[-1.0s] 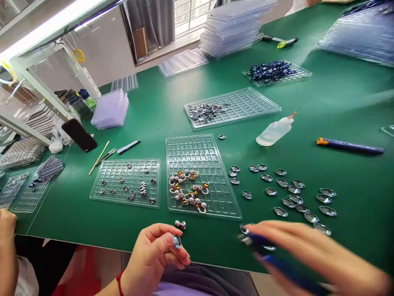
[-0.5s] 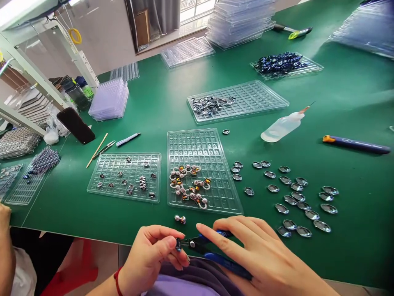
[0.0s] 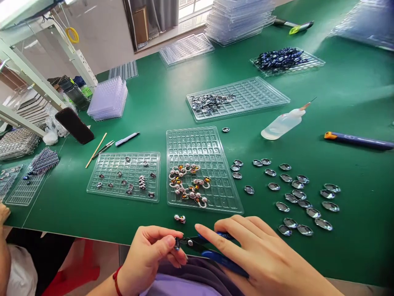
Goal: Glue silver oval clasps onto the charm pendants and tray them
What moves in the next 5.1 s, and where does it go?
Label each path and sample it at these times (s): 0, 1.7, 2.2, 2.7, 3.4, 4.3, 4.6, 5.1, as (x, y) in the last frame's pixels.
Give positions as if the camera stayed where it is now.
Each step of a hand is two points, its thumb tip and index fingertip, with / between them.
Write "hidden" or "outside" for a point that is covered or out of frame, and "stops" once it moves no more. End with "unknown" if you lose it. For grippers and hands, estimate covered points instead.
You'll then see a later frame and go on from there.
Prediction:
blue-handled cutting pliers: (212, 250) (210, 250) hidden hidden outside stops
silver oval clasp: (177, 243) (178, 241) (162, 226) (167, 231) stops
charm pendant with silver bead: (180, 219) (180, 219) (180, 219) (180, 216) (173, 214) (171, 225) (169, 225) (164, 213)
translucent needle-tip glue bottle: (283, 125) (283, 125) (283, 125) (283, 125) hidden (200, 246) (196, 248) (216, 233)
left hand: (176, 236)/(181, 236) (180, 236)/(180, 233) (164, 227)/(163, 223) (162, 214)/(174, 214) (170, 214)/(175, 212) (174, 230)/(172, 221) (172, 228)/(171, 219) (170, 217)/(166, 210)

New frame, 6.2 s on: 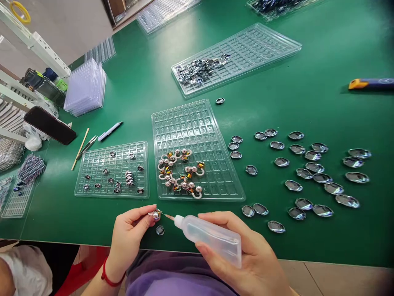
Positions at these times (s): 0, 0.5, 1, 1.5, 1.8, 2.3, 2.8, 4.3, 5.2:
silver oval clasp: (160, 230) (160, 230) (160, 230) (160, 230) (160, 230) (160, 230) (160, 230) (172, 251) (170, 253)
charm pendant with silver bead: (155, 215) (156, 214) (156, 214) (156, 214) (156, 214) (170, 209) (166, 208) (164, 252) (169, 267)
translucent needle-tip glue bottle: (210, 238) (208, 237) (211, 240) (210, 240) (249, 239) (290, 87) (289, 91) stops
left hand: (155, 216)/(156, 207) (154, 215)/(156, 206) (154, 214)/(157, 206) (155, 214)/(157, 207) (154, 213)/(156, 206) (149, 216)/(151, 211) (161, 208)/(167, 208) (162, 253)/(164, 241) (163, 267)/(167, 257)
right hand: (197, 240)/(198, 225) (196, 239)/(198, 222) (197, 242)/(199, 227) (196, 239)/(197, 227) (230, 233)/(231, 219) (261, 97)/(290, 78) (205, 208)/(200, 213) (170, 256)/(166, 259) (166, 259)/(168, 256)

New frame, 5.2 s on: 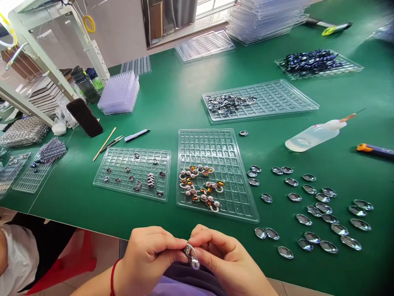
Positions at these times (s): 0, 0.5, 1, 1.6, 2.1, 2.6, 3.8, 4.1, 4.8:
silver oval clasp: (188, 250) (193, 250) (201, 260) (193, 273) (189, 258) stops
charm pendant with silver bead: (193, 257) (200, 265) (215, 279) (193, 284) (194, 267) stops
left hand: (189, 256)/(192, 249) (187, 260)/(199, 245) (205, 275)/(213, 244) (197, 269)/(190, 289) (195, 258)/(200, 270) (196, 256)/(200, 272) (192, 254)/(197, 263) (193, 254)/(197, 263) (191, 256)/(198, 268)
right hand: (190, 250)/(189, 250) (195, 254)/(181, 249) (210, 265)/(195, 257) (201, 272)/(196, 273) (205, 256)/(204, 271) (205, 255)/(208, 278) (204, 254)/(208, 277) (204, 254)/(210, 278) (204, 259)/(194, 264)

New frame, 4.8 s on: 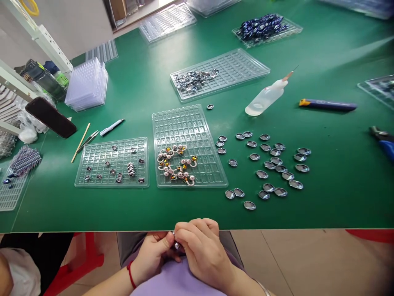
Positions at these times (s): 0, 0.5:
silver oval clasp: (174, 235) (176, 250)
charm pendant with silver bead: (177, 244) (179, 264)
left hand: (174, 234)/(183, 242) (173, 249)/(190, 267)
right hand: (184, 233)/(177, 240) (184, 246)/(173, 249)

